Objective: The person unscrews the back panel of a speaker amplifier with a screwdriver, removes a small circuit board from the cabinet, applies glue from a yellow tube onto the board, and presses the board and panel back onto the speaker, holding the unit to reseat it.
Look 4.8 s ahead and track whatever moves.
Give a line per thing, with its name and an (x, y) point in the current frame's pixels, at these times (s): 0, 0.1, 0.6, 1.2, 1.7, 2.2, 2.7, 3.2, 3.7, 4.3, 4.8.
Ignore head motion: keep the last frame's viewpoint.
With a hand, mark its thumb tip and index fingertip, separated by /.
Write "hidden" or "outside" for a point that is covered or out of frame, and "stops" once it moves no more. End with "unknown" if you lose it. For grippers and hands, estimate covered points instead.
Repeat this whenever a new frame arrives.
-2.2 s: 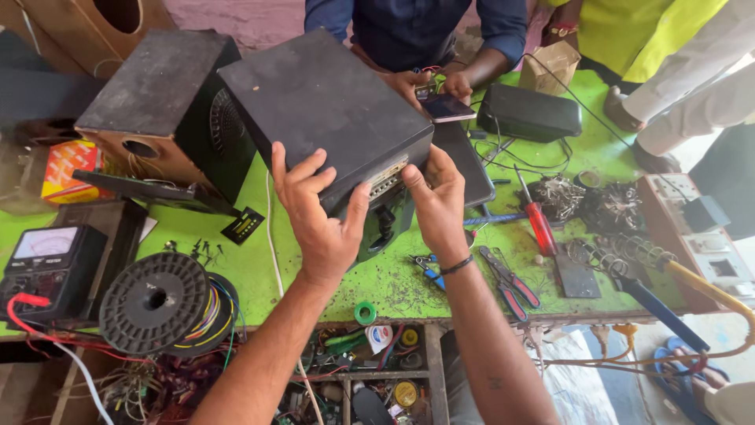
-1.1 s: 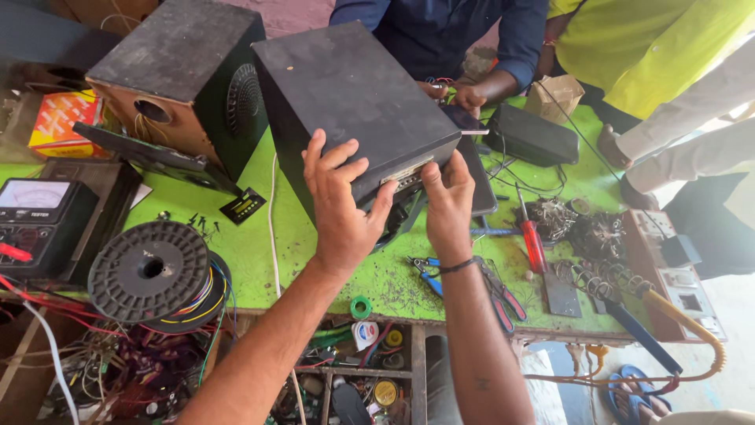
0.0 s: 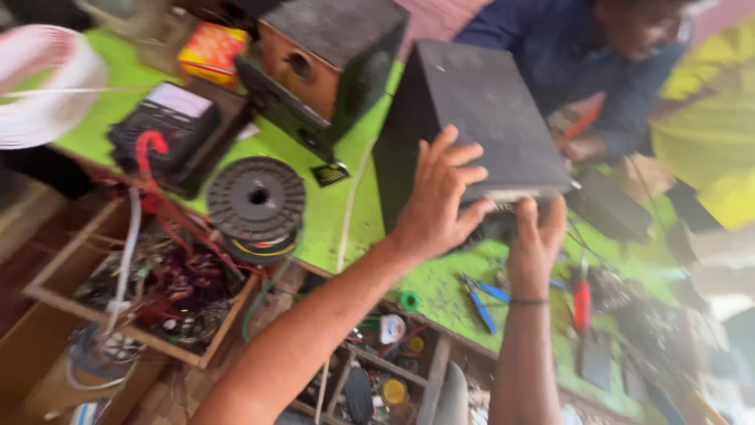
black speaker cabinet: (460, 142) (472, 140) (463, 154) (463, 154) (465, 140) (451, 138) (448, 140) (446, 141) (456, 156) (457, 166) (458, 162)
small pink tool: hidden hidden (557, 340) hidden hidden hidden hidden hidden (560, 274) stops
small round metal tin: hidden hidden (525, 281) (525, 281) (525, 281) (525, 281) (525, 281) (525, 281) (537, 288) (558, 305) (561, 303)
left hand: (491, 203)/(484, 170) (502, 215)/(499, 167) (340, 321)/(347, 318) (353, 344)/(357, 340) (519, 217)/(531, 163) (516, 200)/(528, 154) (515, 205)/(528, 158) (517, 211)/(531, 164) (522, 215)/(535, 165) stops
right hand: (526, 196)/(535, 178) (544, 201)/(554, 184) (535, 327)/(541, 327) (508, 258)/(509, 257) (561, 219)/(554, 217) (532, 203)/(531, 198) (526, 201)/(528, 203) (529, 202)/(530, 212) (523, 288)/(553, 279) (524, 309)/(530, 297) (547, 301)/(549, 299)

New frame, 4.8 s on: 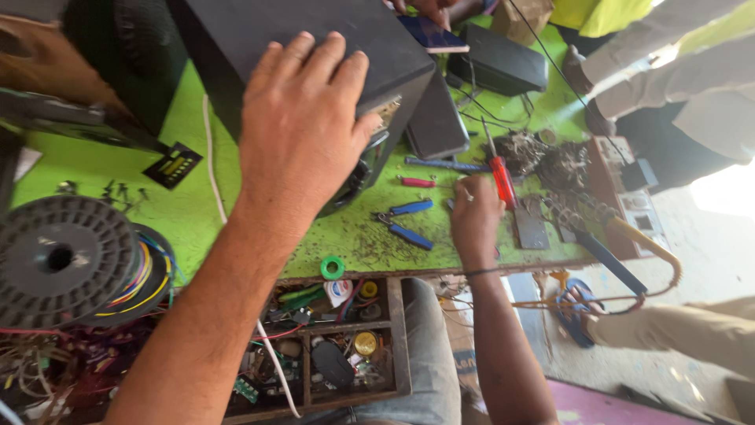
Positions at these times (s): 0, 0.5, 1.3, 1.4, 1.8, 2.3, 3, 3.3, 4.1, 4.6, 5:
black speaker cabinet: (309, 71) (294, 61) (292, 61) (293, 66) (297, 68) (296, 68) (298, 68) (297, 66) (299, 66) stops
left hand: (378, 121)/(357, 52) (351, 129)/(352, 61) (342, 121)/(342, 54) stops
right hand: (455, 186)/(456, 182) (335, 169)/(342, 161) (328, 156)/(337, 151) (326, 156)/(335, 152) (325, 154)/(336, 149) (330, 156)/(339, 152) (331, 155)/(339, 154) (330, 152)/(340, 153) (346, 158)/(352, 158) (410, 186)/(416, 182) (413, 192)/(420, 189)

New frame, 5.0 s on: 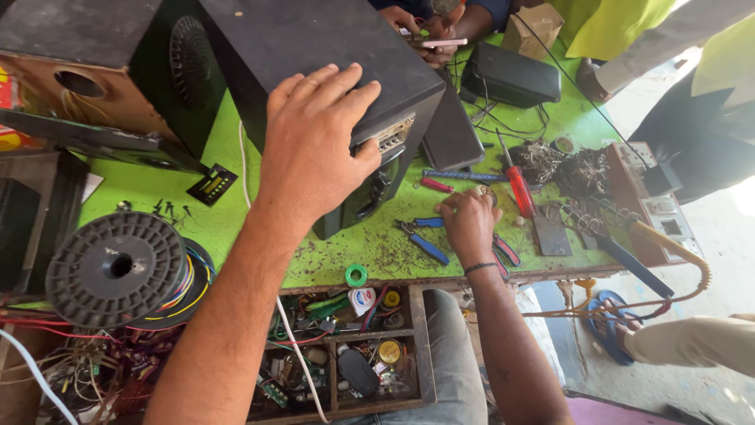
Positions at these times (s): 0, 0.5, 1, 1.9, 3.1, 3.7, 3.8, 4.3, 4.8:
left hand: (370, 139)/(370, 85) (371, 142)/(372, 84) (367, 144)/(369, 87) (357, 153)/(370, 89) (357, 154)/(373, 92) (358, 156)/(369, 109) (359, 156)/(364, 122) (365, 151)/(352, 126) (361, 163)/(343, 126)
right hand: (436, 206)/(442, 203) (440, 159)/(437, 152) (401, 148)/(404, 146) (398, 147)/(405, 148) (402, 142)/(408, 149) (440, 198)/(451, 197) (442, 204)/(449, 204) (459, 168)/(461, 168) (374, 163)/(379, 157)

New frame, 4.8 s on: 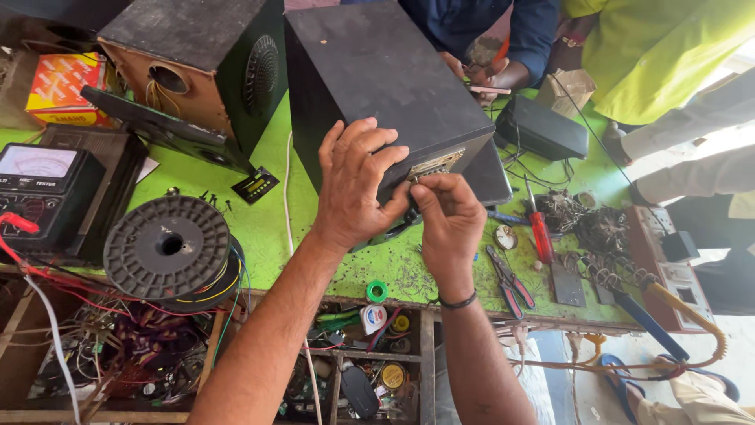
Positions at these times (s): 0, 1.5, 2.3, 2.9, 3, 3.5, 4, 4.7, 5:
red-handled screwdriver: hidden hidden (584, 230) (506, 241) (505, 240) (507, 236) (518, 231) (507, 227) (510, 228)
left hand: (407, 185)/(401, 149) (403, 186)/(393, 158) (402, 192)/(394, 161) (473, 180)/(476, 188) (475, 180)/(475, 192) (484, 198)/(494, 189) (494, 183)/(496, 185) (487, 180)/(488, 175) (480, 181)/(484, 173)
right hand: (417, 187)/(424, 182) (411, 180)/(418, 183) (584, 240)/(607, 236) (510, 287)/(526, 280) (508, 285)/(524, 278) (523, 272)/(567, 252) (555, 287)/(577, 267) (544, 259)/(556, 254) (534, 261)/(568, 251)

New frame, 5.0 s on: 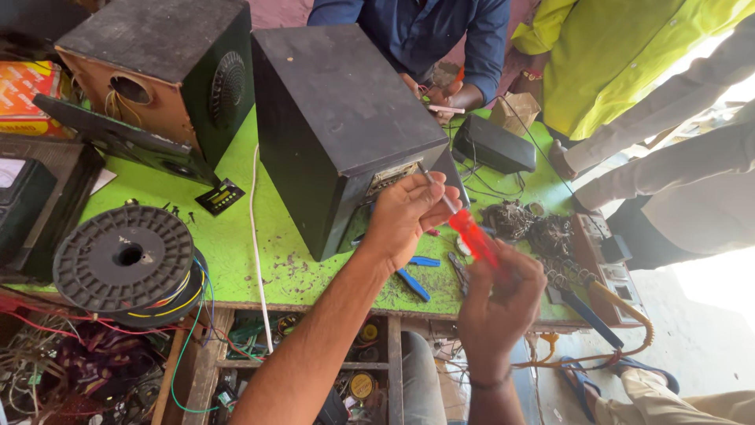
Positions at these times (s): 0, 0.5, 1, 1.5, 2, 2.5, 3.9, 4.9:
red-handled screwdriver: (462, 223) (464, 224) (467, 222) (471, 218) (471, 212) (449, 251) (426, 251) (421, 250)
left hand: (438, 186)/(441, 179) (438, 183)/(439, 185) (439, 182)/(437, 186) (453, 205)/(441, 200) (377, 188)/(353, 145) (381, 211)/(349, 149) (364, 195)/(347, 144) (374, 201)/(347, 146)
right hand: (484, 252)/(513, 243) (510, 259)/(506, 247) (476, 254)/(511, 244) (470, 248)/(491, 229) (469, 234)/(486, 219) (466, 265)/(458, 252) (463, 289)/(493, 267) (452, 291)/(483, 275)

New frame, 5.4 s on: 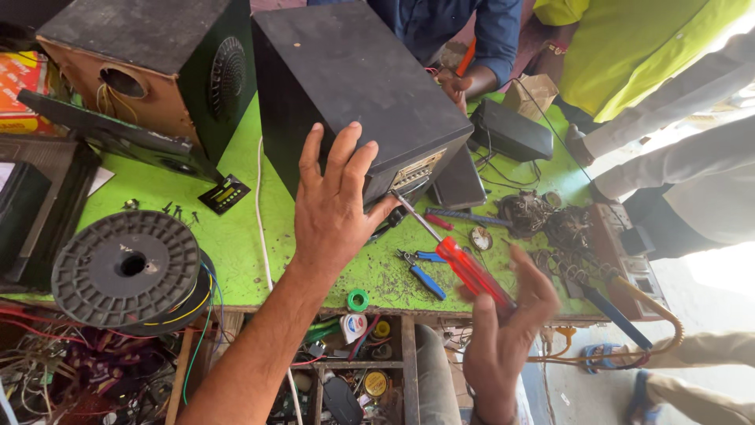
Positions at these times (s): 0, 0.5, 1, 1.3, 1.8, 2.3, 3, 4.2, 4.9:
black speaker cabinet: (356, 116) (357, 115) (356, 118) (357, 119) (354, 124) (353, 123) (352, 118) (346, 122) (340, 126)
red-handled screwdriver: (452, 251) (450, 253) (447, 254) (447, 253) (447, 249) (455, 251) (454, 253) (471, 238) (466, 242)
left hand: (395, 202)/(369, 146) (394, 203)/(370, 147) (395, 201)/(369, 144) (399, 197)/(370, 142) (398, 202)/(370, 145) (408, 192)/(402, 153) (407, 189)/(401, 152) (408, 183)/(402, 164) (408, 180)/(408, 179)
right hand: (487, 296)/(520, 276) (494, 284)/(503, 260) (448, 296)/(478, 269) (452, 284)/(441, 265) (460, 243)/(441, 259) (460, 285)/(477, 258) (455, 288)/(469, 258) (477, 263)/(493, 241) (499, 215)/(459, 220)

